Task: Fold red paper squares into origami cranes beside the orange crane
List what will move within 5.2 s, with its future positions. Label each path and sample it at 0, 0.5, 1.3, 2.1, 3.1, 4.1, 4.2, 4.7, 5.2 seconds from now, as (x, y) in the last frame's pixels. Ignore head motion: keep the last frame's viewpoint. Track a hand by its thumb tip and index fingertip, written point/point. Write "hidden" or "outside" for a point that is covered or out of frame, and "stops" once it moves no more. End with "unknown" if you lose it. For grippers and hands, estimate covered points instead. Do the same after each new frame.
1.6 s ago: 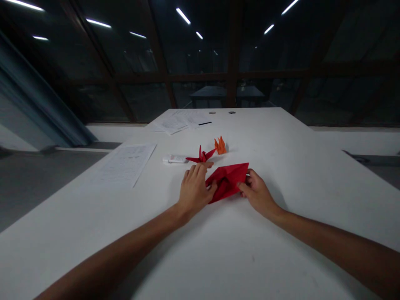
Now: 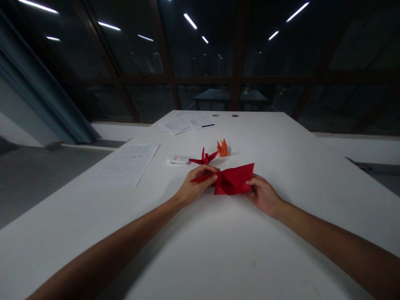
red origami paper sheet: (230, 181) (230, 177) (219, 174) (222, 179) (230, 191) (230, 199) (230, 199) (222, 189) (225, 188)
left hand: (217, 176)/(217, 173) (217, 174)/(215, 168) (211, 169)/(213, 163) (212, 171)/(210, 168) (222, 184)/(221, 183) (223, 183)/(222, 187) (223, 183)/(222, 187) (218, 187)/(215, 175) (210, 184)/(209, 174)
right hand: (245, 183)/(245, 180) (245, 186)/(244, 181) (247, 175)/(249, 167) (240, 192)/(239, 190) (242, 199)/(242, 198) (237, 192)/(237, 194) (238, 192)/(237, 194) (246, 195)/(242, 201) (229, 230)/(226, 211)

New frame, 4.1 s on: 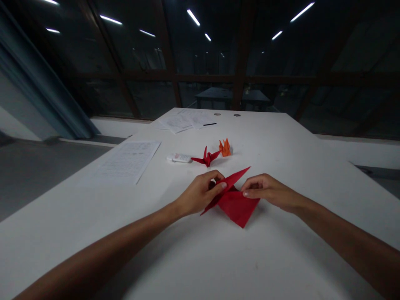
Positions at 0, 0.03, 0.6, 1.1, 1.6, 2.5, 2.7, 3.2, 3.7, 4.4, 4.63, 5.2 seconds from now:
red origami paper sheet: (234, 200) (234, 200) (226, 190) (228, 188) (230, 186) (225, 181) (225, 180) (222, 178) (221, 182) (231, 168) (234, 166) (231, 172)
left hand: (228, 184)/(226, 188) (228, 184)/(226, 187) (222, 187)/(219, 175) (212, 184)/(212, 173) (214, 186)/(213, 163) (211, 175)/(208, 164) (212, 175)/(211, 168) (208, 171)/(210, 164) (208, 171)/(211, 164) (208, 175)/(207, 158) (209, 180)/(213, 167) (213, 177)/(211, 165)
right hand: (242, 193)/(241, 196) (242, 194)/(241, 196) (250, 197)/(246, 202) (232, 232)/(229, 212) (229, 230)/(227, 211) (247, 178)/(253, 166) (249, 177)/(251, 165) (251, 183)/(243, 167) (250, 185)/(238, 180) (254, 174)/(250, 175) (257, 170)/(255, 176) (253, 175)/(254, 169)

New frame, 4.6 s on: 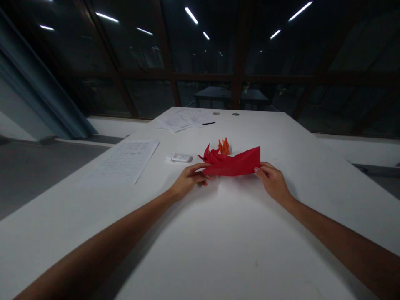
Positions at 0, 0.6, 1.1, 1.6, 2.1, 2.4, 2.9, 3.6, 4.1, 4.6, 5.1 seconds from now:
red origami paper sheet: (233, 165) (230, 171) (228, 178) (231, 185) (229, 185) (224, 188) (227, 191) (232, 183) (228, 186) (226, 188) (227, 191)
left hand: (208, 179)/(212, 166) (212, 176)/(210, 164) (211, 172)/(207, 159) (208, 178)/(213, 172) (228, 205)/(233, 195) (225, 203)/(229, 202) (214, 186)/(219, 180) (227, 208)/(230, 195) (226, 203)/(222, 194) (226, 206)/(227, 206) (228, 211)/(234, 207)
right hand: (256, 168)/(254, 175) (252, 173)/(253, 168) (251, 181)/(252, 164) (245, 180)/(241, 177) (252, 179)/(244, 161) (233, 211)/(224, 187) (233, 208)/(227, 197) (246, 178)/(249, 168) (250, 197)/(234, 184) (241, 190)/(238, 187) (237, 194)/(236, 193)

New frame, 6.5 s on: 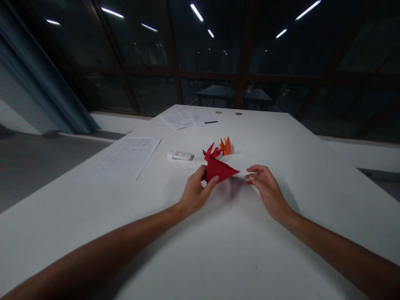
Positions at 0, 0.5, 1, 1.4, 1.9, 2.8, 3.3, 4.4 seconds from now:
red origami paper sheet: (220, 170) (226, 178) (227, 181) (226, 178) (231, 188) (231, 187) (231, 188) (227, 189)
left hand: (218, 179)/(217, 172) (216, 171)/(215, 165) (218, 173)/(213, 166) (225, 184)/(220, 166) (232, 195)/(228, 171) (231, 192)/(230, 188) (232, 194)/(231, 187) (218, 188)/(220, 170)
right hand: (250, 177)/(250, 171) (245, 184)/(245, 164) (246, 191)/(236, 185) (240, 194)/(234, 189) (238, 190)/(234, 177) (235, 188)/(231, 184) (236, 190)/(234, 187) (240, 186)/(240, 187)

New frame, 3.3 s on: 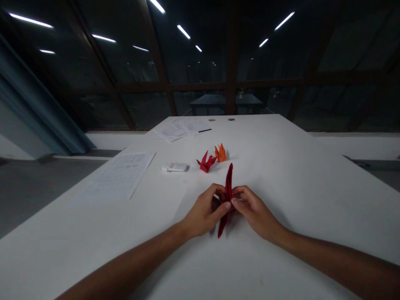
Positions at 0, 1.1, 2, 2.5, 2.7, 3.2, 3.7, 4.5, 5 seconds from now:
red origami paper sheet: (227, 198) (225, 200) (226, 193) (229, 190) (227, 195) (225, 199) (228, 204) (230, 207) (231, 207)
left hand: (230, 205)/(228, 197) (214, 200)/(215, 180) (215, 194)/(212, 179) (227, 215)/(232, 192) (228, 215)/(230, 198) (220, 194)/(222, 202) (217, 196)/(218, 188) (220, 194)/(221, 193) (220, 193)/(223, 192)
right hand: (232, 200)/(230, 196) (237, 194)/(237, 196) (240, 190)/(244, 186) (247, 194)/(237, 181) (245, 199)/(233, 187) (239, 197)/(235, 195) (244, 189)/(242, 189) (241, 195)/(238, 193) (241, 193)/(238, 190)

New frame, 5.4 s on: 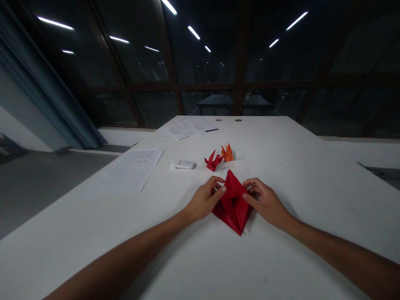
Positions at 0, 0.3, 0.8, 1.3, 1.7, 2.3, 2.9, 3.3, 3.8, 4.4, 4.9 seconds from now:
left hand: (226, 188)/(225, 184) (221, 184)/(224, 182) (222, 187)/(223, 177) (223, 189)/(223, 178) (227, 192)/(225, 178) (231, 199)/(224, 178) (221, 192)/(224, 181) (223, 197)/(224, 178) (222, 196)/(224, 177) (220, 192)/(221, 180) (217, 192)/(224, 176)
right hand: (245, 194)/(243, 186) (242, 201)/(237, 190) (241, 197)/(236, 195) (242, 195)/(238, 196) (242, 198)/(241, 190) (241, 202)/(239, 197) (245, 197)/(241, 191) (243, 198)/(240, 193) (243, 198)/(240, 193) (243, 197)/(240, 193) (246, 195)/(242, 190)

